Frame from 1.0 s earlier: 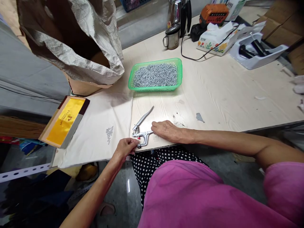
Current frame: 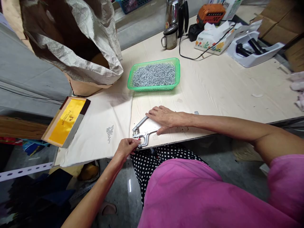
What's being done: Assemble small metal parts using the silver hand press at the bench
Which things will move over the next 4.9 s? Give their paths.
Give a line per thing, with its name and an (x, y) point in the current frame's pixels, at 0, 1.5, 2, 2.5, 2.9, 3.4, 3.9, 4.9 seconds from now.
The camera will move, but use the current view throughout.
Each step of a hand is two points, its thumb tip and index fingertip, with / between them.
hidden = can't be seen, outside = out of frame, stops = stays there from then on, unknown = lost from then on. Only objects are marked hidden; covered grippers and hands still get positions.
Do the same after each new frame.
silver hand press: (142, 133) (140, 132) (139, 139) (137, 135) (137, 135) (140, 132) stops
left hand: (143, 141)/(139, 145) (161, 138)/(160, 126) (167, 147)/(166, 139) (105, 142)/(107, 142) (108, 142)/(110, 143) (136, 138)/(135, 140) (138, 138)/(135, 138) (142, 141)/(136, 143)
right hand: (157, 134)/(147, 117) (154, 119)/(154, 117) (134, 136)/(136, 136) (123, 124)/(125, 127) (143, 110)/(145, 111) (151, 130)/(152, 133) stops

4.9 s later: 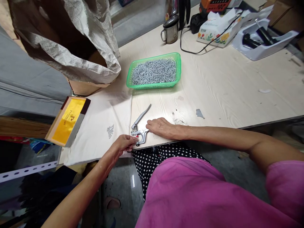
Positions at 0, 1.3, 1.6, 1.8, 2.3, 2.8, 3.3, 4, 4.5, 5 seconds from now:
silver hand press: (140, 132) (149, 129) (152, 130) (153, 129) (143, 125) (139, 131) (138, 137) (138, 132) (139, 132) (140, 130)
left hand: (142, 141)/(136, 143) (153, 136)/(147, 125) (155, 133)/(150, 127) (154, 130)/(152, 129) (152, 132)/(153, 127) (162, 138)/(160, 128) (158, 140)/(157, 132) (112, 131)/(114, 131) (110, 131)/(113, 131) (129, 134)/(128, 134)
right hand: (151, 129)/(150, 132) (154, 132)/(153, 127) (159, 132)/(156, 123) unknown

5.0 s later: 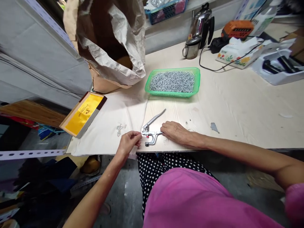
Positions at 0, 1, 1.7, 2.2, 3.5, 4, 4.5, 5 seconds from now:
silver hand press: (152, 132) (151, 133) (151, 134) (151, 134) (159, 131) (150, 137) (155, 123) (151, 138)
small metal part: (142, 135) (148, 139) (149, 142) (149, 143) hidden hidden hidden hidden
left hand: (142, 134)/(140, 135) (152, 139)/(146, 143) (154, 141)/(147, 144) (154, 141)/(146, 146) (160, 133)/(159, 129) (175, 150)/(173, 135) (176, 152)/(171, 140) (129, 126)/(129, 126)
right hand: (163, 132)/(165, 136) (164, 131)/(163, 134) (162, 138)/(155, 121) (162, 136)/(155, 123) (163, 132)/(164, 128) (162, 117)/(162, 117) (144, 145)/(148, 146) (157, 78)/(153, 74)

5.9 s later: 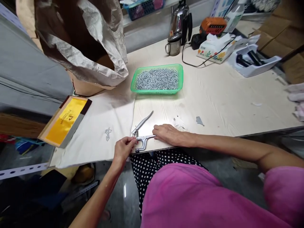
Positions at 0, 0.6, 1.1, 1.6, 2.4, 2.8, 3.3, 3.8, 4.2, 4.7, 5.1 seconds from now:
silver hand press: (142, 137) (141, 137) (141, 137) (141, 138) (146, 134) (150, 130) (149, 127) (141, 135) (142, 125) (142, 137) (142, 137)
small metal part: (136, 139) (137, 144) (138, 145) (138, 145) hidden hidden hidden hidden hidden hidden hidden
left hand: (139, 138)/(137, 141) (140, 142)/(136, 147) (140, 144)/(137, 149) (141, 145)/(138, 149) (149, 137)/(149, 124) (153, 133)/(151, 124) (152, 130)/(149, 123) (167, 146)/(164, 133) (168, 149)/(162, 141) (107, 139)/(109, 139) (107, 140)/(109, 142)
right hand: (155, 137)/(156, 136) (156, 136)/(156, 137) (157, 136)/(157, 139) (154, 140)/(144, 122) (155, 138)/(147, 123) (156, 130)/(155, 126) (154, 130)/(154, 123) (151, 113)/(150, 113) (133, 144)/(136, 145) (148, 85)/(148, 85) (149, 131)/(150, 132)

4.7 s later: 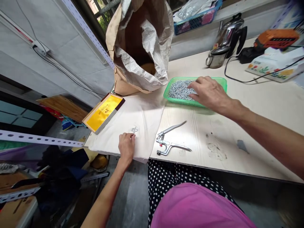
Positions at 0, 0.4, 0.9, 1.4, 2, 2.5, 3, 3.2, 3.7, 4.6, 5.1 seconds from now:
silver hand press: (166, 143) (166, 143) (165, 142) (165, 142) (166, 142) (167, 143) (168, 143) (168, 143) (176, 141) (174, 138) (173, 147)
small metal part: hidden hidden (146, 140) (159, 145) (163, 149) (164, 151) (164, 151) (162, 151) hidden hidden hidden
left hand: (134, 136)/(135, 136) (132, 137)/(133, 139) (145, 140)/(145, 140) (161, 147)/(159, 147) (170, 149)/(161, 151) (170, 153)/(162, 154) (171, 152)/(161, 155) (164, 148)/(160, 151) (176, 146)/(179, 131) (184, 152)/(186, 140) (197, 169)/(194, 151)
right hand: (187, 93)/(186, 93) (176, 140)/(177, 141) (178, 145)/(178, 148) (178, 143)/(176, 147) (180, 144)/(177, 147) (179, 150)/(171, 128) (179, 147)/(173, 133) (179, 146)/(172, 132) (186, 149)/(181, 132) (186, 137)/(186, 132) (169, 141)/(169, 142)

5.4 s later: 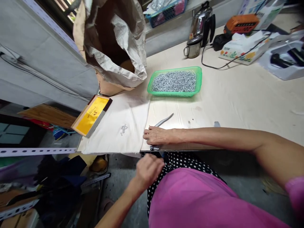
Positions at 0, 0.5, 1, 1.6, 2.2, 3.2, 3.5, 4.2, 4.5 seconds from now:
silver hand press: (156, 143) (156, 143) (157, 136) (158, 135) (159, 136) (165, 134) (167, 131) (158, 131) (156, 136)
small metal part: hidden hidden (123, 132) (152, 141) (153, 143) hidden hidden hidden hidden
left hand: (159, 161)/(162, 159) (120, 133)/(120, 134) (124, 134)/(125, 133) (155, 142)/(151, 144) (157, 143)/(151, 147) (165, 138)/(165, 127) (166, 137)/(167, 126) (171, 144)/(172, 132) (178, 151)/(176, 136)
right hand: (151, 144)/(154, 144) (162, 83)/(160, 81) (166, 140)/(168, 140) (168, 136)/(167, 140) (166, 141)/(164, 134) (167, 139)/(160, 124) (172, 136)/(170, 126) (170, 124)/(170, 122) (164, 119)/(163, 119)

